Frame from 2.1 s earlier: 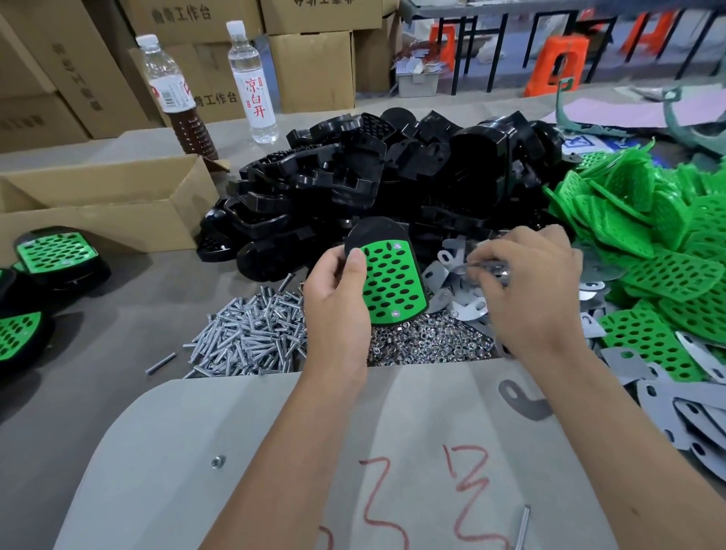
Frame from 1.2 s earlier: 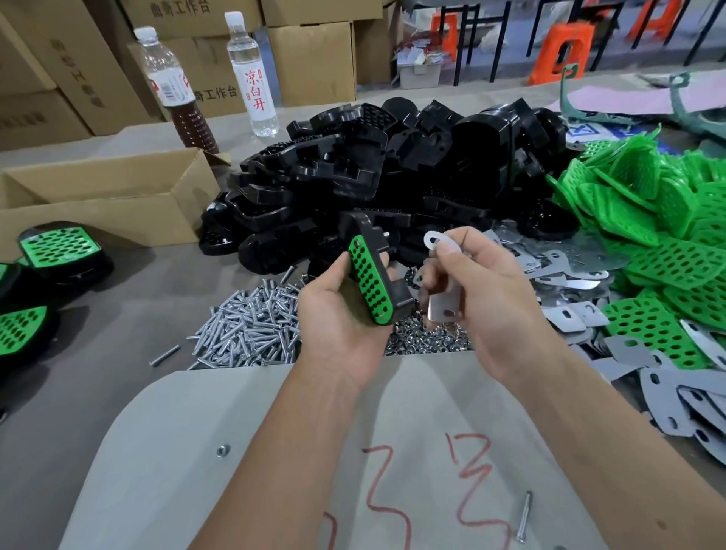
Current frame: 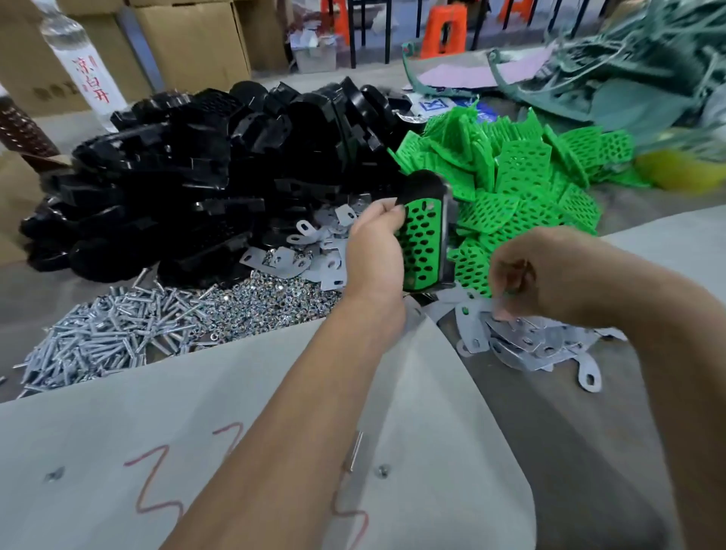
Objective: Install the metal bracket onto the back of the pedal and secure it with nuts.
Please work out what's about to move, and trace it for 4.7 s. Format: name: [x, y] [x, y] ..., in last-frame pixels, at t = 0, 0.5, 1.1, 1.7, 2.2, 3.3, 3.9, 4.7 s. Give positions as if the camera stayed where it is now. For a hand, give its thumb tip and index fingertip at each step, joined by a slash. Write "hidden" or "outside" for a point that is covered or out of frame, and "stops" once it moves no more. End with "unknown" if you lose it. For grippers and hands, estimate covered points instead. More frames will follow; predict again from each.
black pedal with green perforated surface: [424, 232] [354, 225] [217, 252] [199, 264] [248, 215] [253, 219] [276, 225] [254, 227]
curved gray metal bracket: hidden [439, 214] [326, 207] [286, 265] [312, 239] [318, 236] [294, 227] [303, 173]
left hand: [401, 218]/[418, 212] [333, 213]/[354, 203] [225, 240]/[237, 211] [196, 235]/[206, 211] [201, 223]/[258, 224] [258, 247]/[259, 233] [277, 250]/[276, 236] [234, 225]/[242, 218]
right hand: [490, 318]/[495, 294] [461, 193]/[452, 178] [308, 183]/[291, 209] [248, 257]/[274, 277] [278, 228]/[301, 248] [320, 217]/[295, 213] [299, 211]/[291, 202] [315, 198]/[313, 162]

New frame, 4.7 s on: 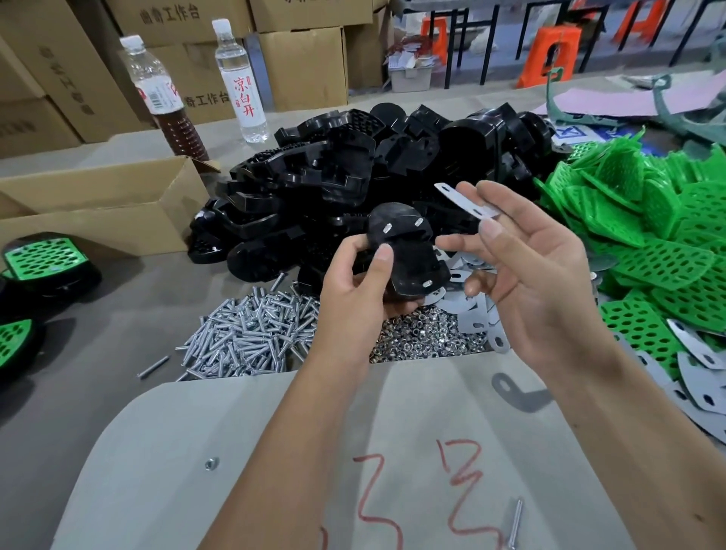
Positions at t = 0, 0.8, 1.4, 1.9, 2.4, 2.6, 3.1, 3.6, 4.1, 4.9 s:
black pedal with green perforated surface: [406, 252] [407, 257] [413, 257] [417, 259] [416, 263] [413, 270] [414, 279] [413, 280] [413, 287] [413, 287]
curved gray metal bracket: [471, 204] [443, 251] [435, 258] [433, 262] [433, 266] [434, 271] [429, 276] stops
left hand: [388, 248]/[395, 242] [391, 261]/[396, 247] [398, 260]/[408, 236] [402, 261]/[410, 241] [403, 268]/[409, 258] [381, 244]/[418, 257] [364, 235]/[412, 246] [361, 233]/[411, 248] [378, 236]/[419, 258] [394, 241]/[418, 261]
right hand: [482, 232]/[480, 193] [440, 250]/[434, 258] [432, 259]/[431, 256] [428, 261]/[444, 247] [431, 267]/[447, 250] [430, 271]/[442, 254] [425, 276]/[432, 262] [421, 281]/[429, 258] [422, 287]/[425, 261] [424, 284]/[437, 235]

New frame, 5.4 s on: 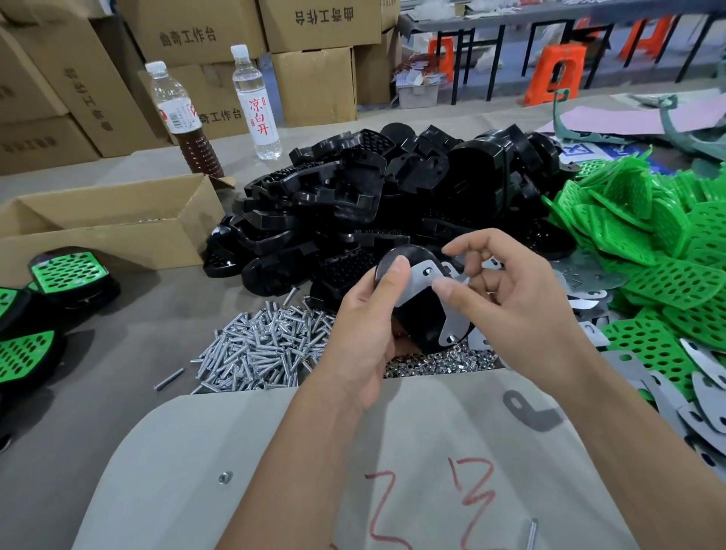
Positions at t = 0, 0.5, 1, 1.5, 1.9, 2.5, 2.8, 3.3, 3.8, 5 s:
black pedal with green perforated surface: [422, 299] [423, 302] [422, 299] [443, 287] [434, 288] [411, 278] [425, 263] [435, 257] [431, 247] [501, 239]
curved gray metal bracket: [438, 295] [444, 302] [443, 300] [457, 289] [450, 292] [427, 274] [442, 262] [452, 253] [449, 244] [518, 238]
left hand: [405, 261]/[431, 263] [421, 276]/[434, 271] [427, 276]/[429, 275] [415, 281]/[424, 272] [407, 278]/[420, 278] [380, 269]/[396, 274] [400, 256]/[410, 271] [428, 285]/[427, 281] [431, 275]/[427, 275] [402, 293]/[395, 279]
right hand: [440, 283]/[445, 255] [429, 294]/[432, 275] [429, 288]/[424, 272] [452, 272]/[443, 268] [445, 275]/[437, 271] [421, 301]/[424, 257] [434, 290]/[435, 248] [447, 280]/[449, 245] [447, 276]/[448, 241] [509, 262]/[515, 253]

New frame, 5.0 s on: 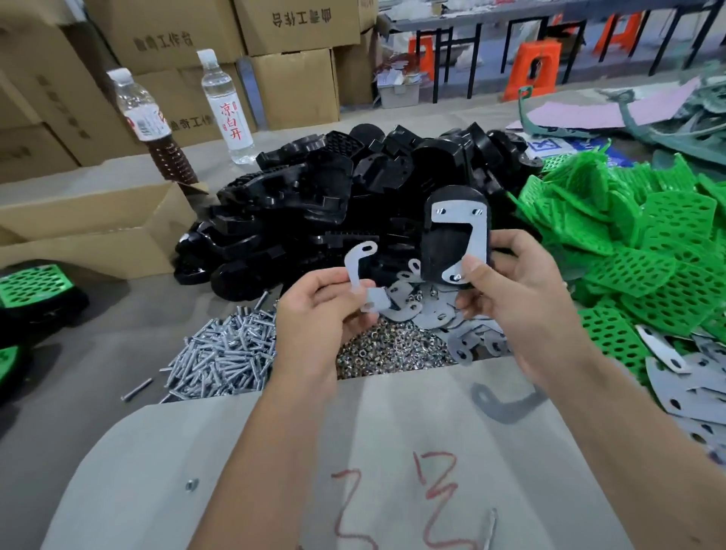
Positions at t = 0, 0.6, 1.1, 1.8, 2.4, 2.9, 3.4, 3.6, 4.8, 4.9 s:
black pedal with green perforated surface: [456, 236] [403, 265] [415, 261] [414, 262] [405, 263] [396, 269] [394, 270] [392, 270] [379, 274] [376, 277]
curved gray metal bracket: [472, 234] [420, 264] [429, 258] [428, 260] [422, 261] [412, 268] [409, 270] [407, 270] [397, 270] [395, 271]
curved gray metal bracket: [360, 280] [384, 276] [374, 274] [362, 277] [382, 289] [380, 287] [377, 288] [375, 288] [366, 288] [363, 290]
left hand: [364, 293]/[357, 279] [386, 291]/[381, 270] [372, 282]/[364, 272] [350, 273]/[329, 258] [376, 281]/[366, 253] [372, 283]/[365, 271] [374, 280]/[363, 276] [373, 277]/[356, 276] [375, 276]/[379, 272] [373, 272]/[383, 266]
right hand: [465, 258]/[470, 249] [420, 286]/[425, 270] [427, 282]/[435, 271] [426, 281]/[432, 271] [416, 285]/[426, 266] [419, 291]/[413, 276] [416, 291]/[413, 276] [414, 292]/[412, 276] [403, 306]/[389, 267] [402, 308]/[384, 267]

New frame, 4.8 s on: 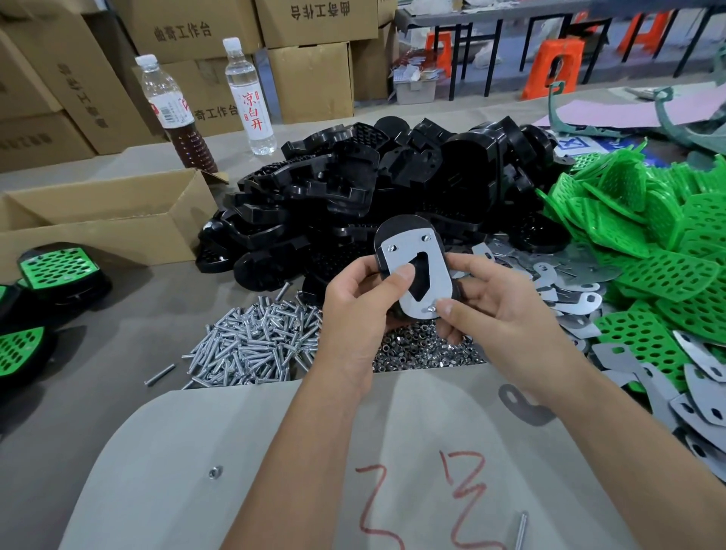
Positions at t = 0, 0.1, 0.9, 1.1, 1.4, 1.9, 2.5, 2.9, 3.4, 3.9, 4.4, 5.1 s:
black pedal with green perforated surface: [413, 268] [410, 270] [391, 274] [372, 271] [366, 267] [373, 275] [405, 292] [417, 299] [430, 307] stops
curved gray metal bracket: [432, 264] [430, 266] [413, 269] [395, 263] [389, 261] [396, 270] [425, 290] [438, 297] [452, 306] stops
curved gray metal bracket: [399, 281] [396, 284] [380, 291] [363, 287] [361, 284] [365, 292] [393, 308] [403, 314] [414, 322] stops
small silver nut: hidden hidden hidden hidden hidden [432, 289] [458, 268] [455, 268] [448, 272] [447, 273] [446, 275] [446, 279]
left hand: [410, 270]/[412, 266] [408, 266]/[416, 260] [398, 265]/[405, 257] [381, 259]/[381, 250] [374, 255]/[373, 249] [379, 263]/[381, 257] [417, 281]/[416, 280] [427, 288]/[434, 282] [442, 290]/[446, 286] [438, 292]/[447, 284] [444, 294]/[448, 285] [441, 297]/[448, 291]
right hand: [438, 301]/[423, 261] [436, 303]/[420, 261] [428, 305]/[404, 256] [436, 294]/[423, 278] [409, 336]/[415, 335] [435, 295]/[429, 290] [455, 273]/[457, 262] [456, 264]/[461, 265] [449, 274]/[453, 274] [448, 277]/[451, 276] stops

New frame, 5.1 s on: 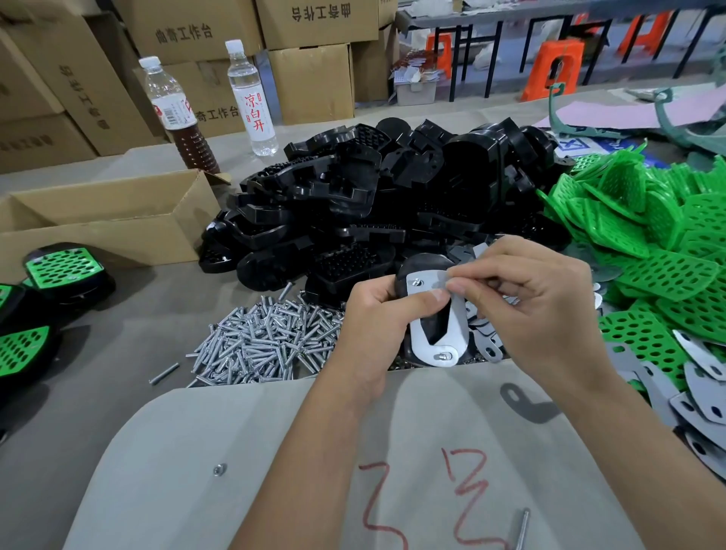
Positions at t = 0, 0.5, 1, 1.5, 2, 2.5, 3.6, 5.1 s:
black pedal with green perforated surface: [432, 310] [435, 309] [431, 307] [425, 298] [429, 304] [429, 304] [417, 300] [425, 292]
curved gray metal bracket: [453, 307] [456, 309] [451, 305] [444, 294] [450, 302] [449, 303] [436, 298] [443, 296]
curved gray metal bracket: [416, 324] [419, 326] [414, 322] [405, 313] [413, 319] [412, 320] [398, 314] [404, 310]
small silver nut: [448, 279] [446, 278] [449, 275] [437, 266] [444, 273] [441, 273] [430, 271] [445, 275]
left hand: [443, 296]/[450, 291] [446, 299]/[451, 292] [442, 292]/[447, 287] [428, 283]/[438, 281] [440, 288]/[449, 282] [439, 289]/[446, 281] [423, 285]/[431, 283] [433, 282]/[427, 269]
right hand: [453, 278]/[450, 277] [446, 282]/[452, 281] [457, 269]/[463, 293] [507, 244]/[461, 264] [450, 278]/[438, 265] [443, 280]/[437, 270] [436, 291]/[450, 277] [442, 286]/[430, 274]

